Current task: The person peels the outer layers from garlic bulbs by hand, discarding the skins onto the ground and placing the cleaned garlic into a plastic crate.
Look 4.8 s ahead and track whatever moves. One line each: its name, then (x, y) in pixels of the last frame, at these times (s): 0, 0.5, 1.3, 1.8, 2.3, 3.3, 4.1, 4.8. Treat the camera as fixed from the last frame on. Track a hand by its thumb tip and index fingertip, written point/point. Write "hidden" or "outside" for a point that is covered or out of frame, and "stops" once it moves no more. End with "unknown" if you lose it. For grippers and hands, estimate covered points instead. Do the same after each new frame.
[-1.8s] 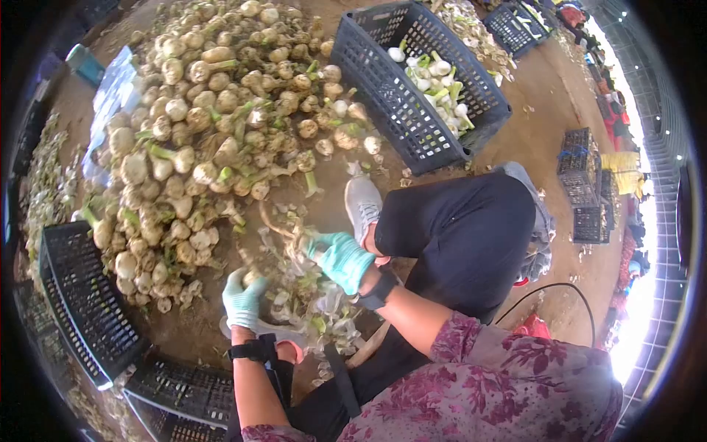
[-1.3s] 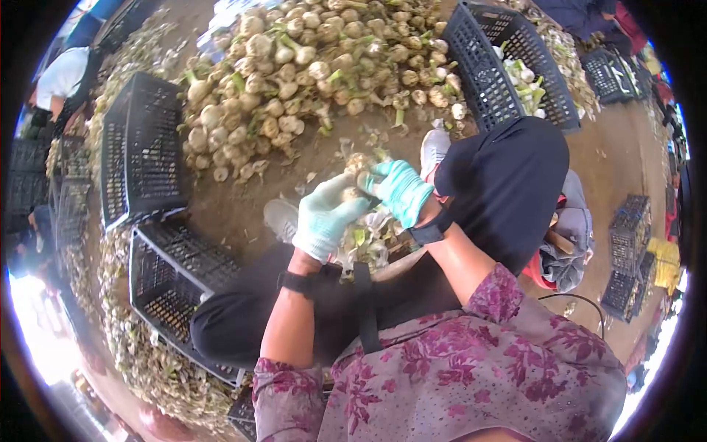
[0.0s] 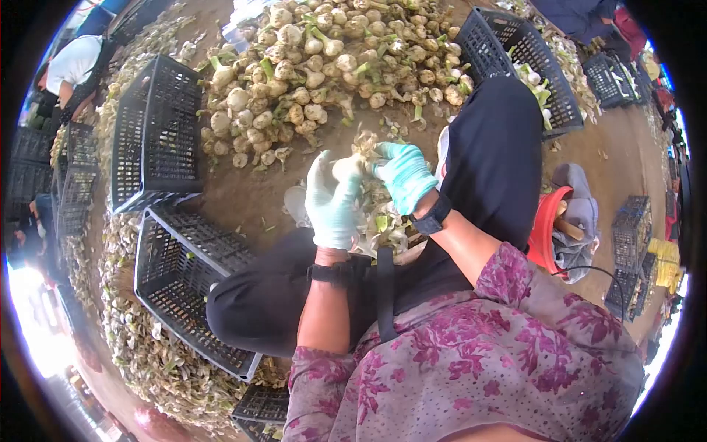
garlic bulb with green stem: (347, 169) (375, 171) (377, 168) (366, 169) (371, 165) (521, 36) hidden hidden
tuft of dry garlic skins: (366, 146) (394, 153) (418, 111) (386, 156) (381, 150) (512, 68) (377, 146) (379, 162)
left hand: (349, 171)/(331, 154) (363, 164)/(359, 161) (383, 177)/(373, 152) (354, 160)/(356, 152) (353, 158)/(369, 149) (316, 119)/(300, 117) (392, 171)/(371, 141) (381, 184)/(369, 157)
right hand: (371, 170)/(368, 164) (397, 170)/(397, 161) (418, 147)/(414, 124) (387, 162)/(386, 158) (383, 176)/(391, 166) (513, 74)/(498, 60) (383, 159)/(378, 159) (382, 179)/(380, 174)

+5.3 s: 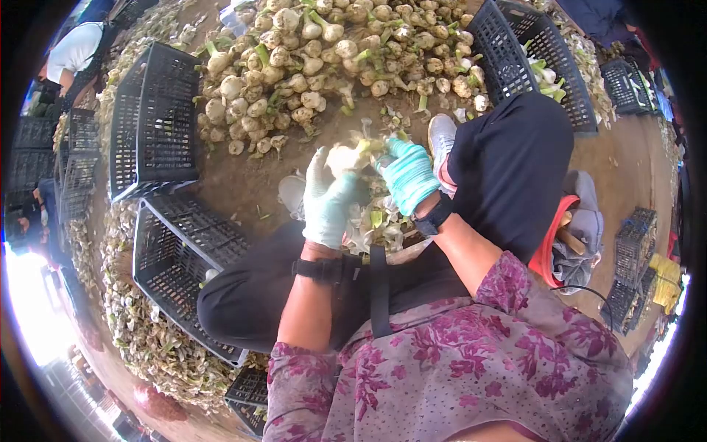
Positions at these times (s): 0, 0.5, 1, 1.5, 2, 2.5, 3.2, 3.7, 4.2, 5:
garlic bulb with pale stem: (344, 159) (341, 160) (351, 173) (355, 175) (352, 172) (347, 176) (349, 173) (348, 166) (347, 163) (352, 174)
left hand: (333, 167)/(333, 150) (342, 171)/(335, 151) (337, 177)/(343, 156) (341, 176)/(347, 157) (339, 173)/(345, 154) (335, 172)/(340, 153) (328, 168)/(340, 151) (349, 175)/(339, 148) (347, 176)/(334, 146) (353, 182)/(345, 150)
right hand: (377, 163)/(378, 155) (384, 158)/(383, 158) (385, 158)/(375, 148) (377, 173)/(374, 157) (378, 177)/(386, 164) (379, 168)/(379, 151) (375, 164)/(373, 158) (368, 174)/(367, 163) (367, 180)/(376, 171) (382, 167)/(379, 153)

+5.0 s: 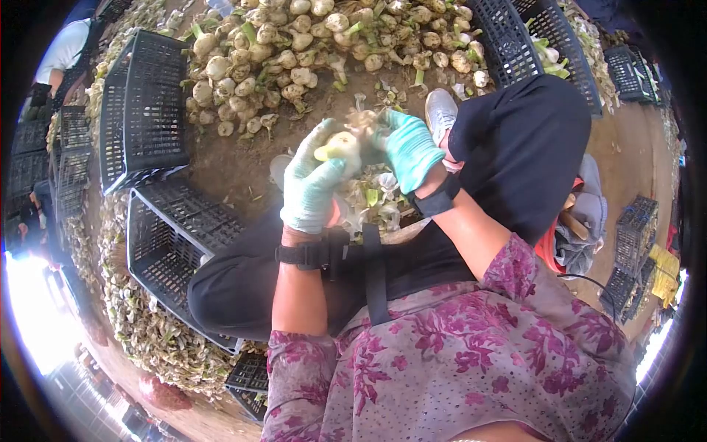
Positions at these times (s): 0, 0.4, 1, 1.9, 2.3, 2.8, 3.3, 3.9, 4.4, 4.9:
garlic bulb with pale stem: (341, 150) (336, 150) (347, 161) (338, 157) (338, 156) (342, 151) (344, 151) (322, 149) (344, 133) (599, 20)
tuft of dry garlic skins: (365, 123) (387, 111) (364, 134) (356, 141) (356, 131) (365, 127) (360, 131) (375, 113) (387, 135) (396, 122)
left hand: (342, 158)/(333, 125) (328, 155)/(326, 123) (351, 177)/(334, 126) (333, 159)/(327, 135) (335, 163)/(335, 139) (344, 152)/(334, 126) (347, 156)/(347, 135) (301, 154)/(309, 127) (312, 129)/(335, 109) (504, 2)/outside
right hand: (375, 142)/(372, 128) (396, 113)/(388, 112) (376, 152)/(372, 143) (370, 155)/(370, 142) (360, 156)/(356, 140) (381, 144)/(378, 135) (360, 150)/(362, 141) (372, 144)/(374, 132) (400, 160)/(393, 152) (403, 139)/(402, 141)

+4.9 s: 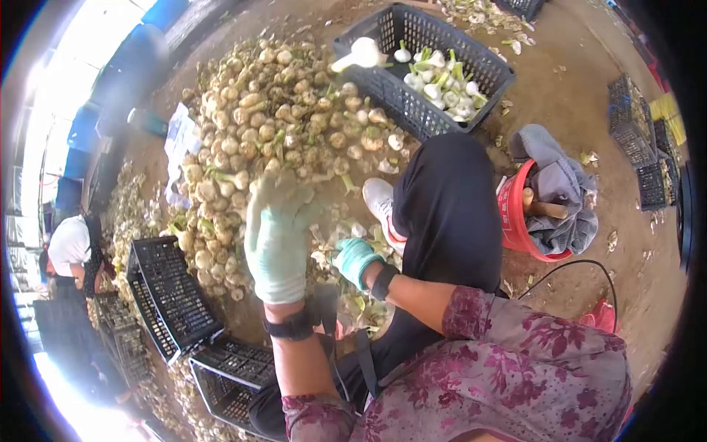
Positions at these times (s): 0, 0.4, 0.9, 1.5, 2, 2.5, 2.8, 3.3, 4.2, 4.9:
garlic bulb with long green stem: hidden hidden hidden hidden hidden (196, 259) (207, 258) (297, 292) (268, 313) (283, 318)
tuft of dry garlic skins: (328, 254) (312, 265) (306, 279) hidden hidden (306, 276) (302, 267) (292, 265) (279, 301) (281, 295)
left hand: (256, 209)/(273, 175) (303, 284)/(302, 274) (296, 292)/(298, 289) (280, 313)/(286, 302) (320, 303)/(323, 304) (204, 263)/(189, 262) (214, 257)/(202, 252) (306, 299)/(283, 278) (254, 315)/(267, 300) (290, 330)/(273, 302)
right hand: (338, 264)/(342, 263) (313, 287)/(313, 287) (306, 276)/(302, 289) (315, 278)/(309, 282) (310, 257)/(292, 270) (314, 282)/(309, 272) (308, 274)/(309, 269) (298, 281)/(299, 278) (281, 309)/(281, 303) (288, 308)/(289, 299)

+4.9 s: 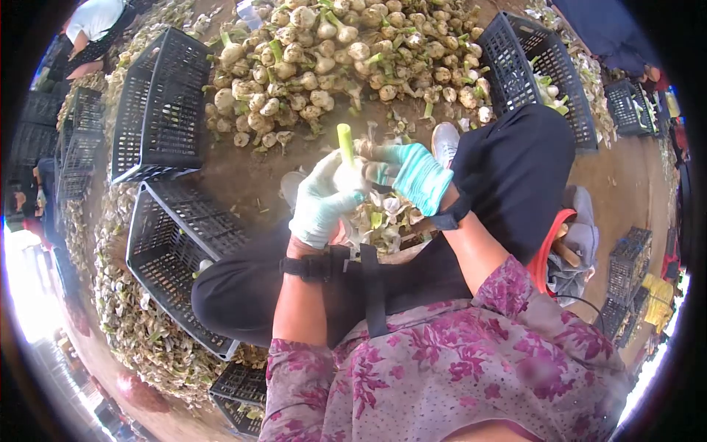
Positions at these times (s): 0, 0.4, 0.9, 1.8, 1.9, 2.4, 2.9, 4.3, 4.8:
garlic bulb with long green stem: (350, 175) (355, 175) (352, 173) (341, 180) (334, 176) (216, 191) hidden hidden hidden
tuft of dry garlic skins: (366, 148) (377, 139) (387, 148) (375, 168) (379, 171) (346, 157) (349, 171) (372, 156) (369, 155)
left hand: (365, 191)/(349, 150) (368, 194)/(354, 152) (366, 190)/(350, 148) (326, 167)/(324, 156) (309, 165)/(322, 156) (203, 189)/(201, 165) (258, 118)/(244, 122) (338, 161)/(355, 156) (321, 157)/(351, 152)
right hand: (370, 167)/(366, 160) (367, 172)/(378, 164) (373, 178)/(385, 169) (378, 173)/(381, 165) (390, 178)/(392, 171) (359, 173)/(357, 157) (360, 183)/(361, 174) (371, 170)/(377, 164) (371, 170)/(361, 163)

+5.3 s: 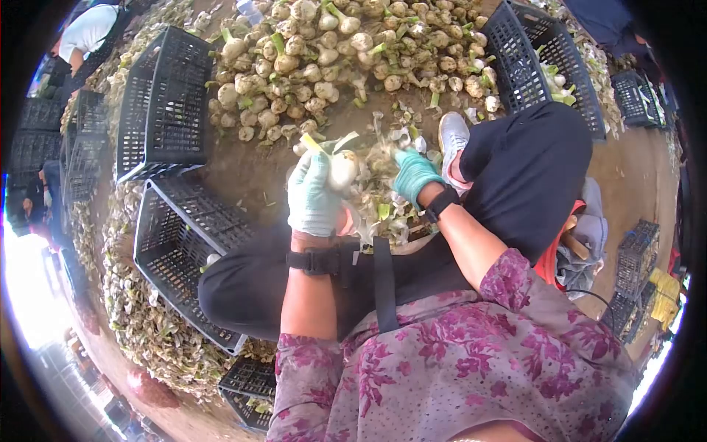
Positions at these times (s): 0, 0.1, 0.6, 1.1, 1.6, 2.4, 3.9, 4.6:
garlic bulb with short stem: (340, 168) (342, 173) (348, 171) (347, 166) (339, 176) (306, 168) hidden hidden
small dirty garlic bulb: (300, 148) (300, 148) (300, 148) (300, 148) (300, 148) hidden (316, 137) (384, 153)
tuft of dry garlic skins: (383, 155) (372, 144) (381, 140) (389, 159) (370, 161) (364, 190) (420, 88) (394, 138)
left hand: (318, 153)/(330, 144) (322, 156)/(333, 149) (337, 149)/(340, 139) (329, 145)/(336, 143) (297, 150)/(330, 148) (282, 141)/(298, 135) (321, 140)/(311, 143) (393, 168)/(380, 138)
right hand: (386, 162)/(387, 158) (370, 157)/(371, 147) (377, 164)/(384, 147) (397, 168)/(402, 165) (375, 171)/(377, 167) (373, 209)/(379, 203) (426, 105)/(425, 100) (399, 156)/(395, 149)

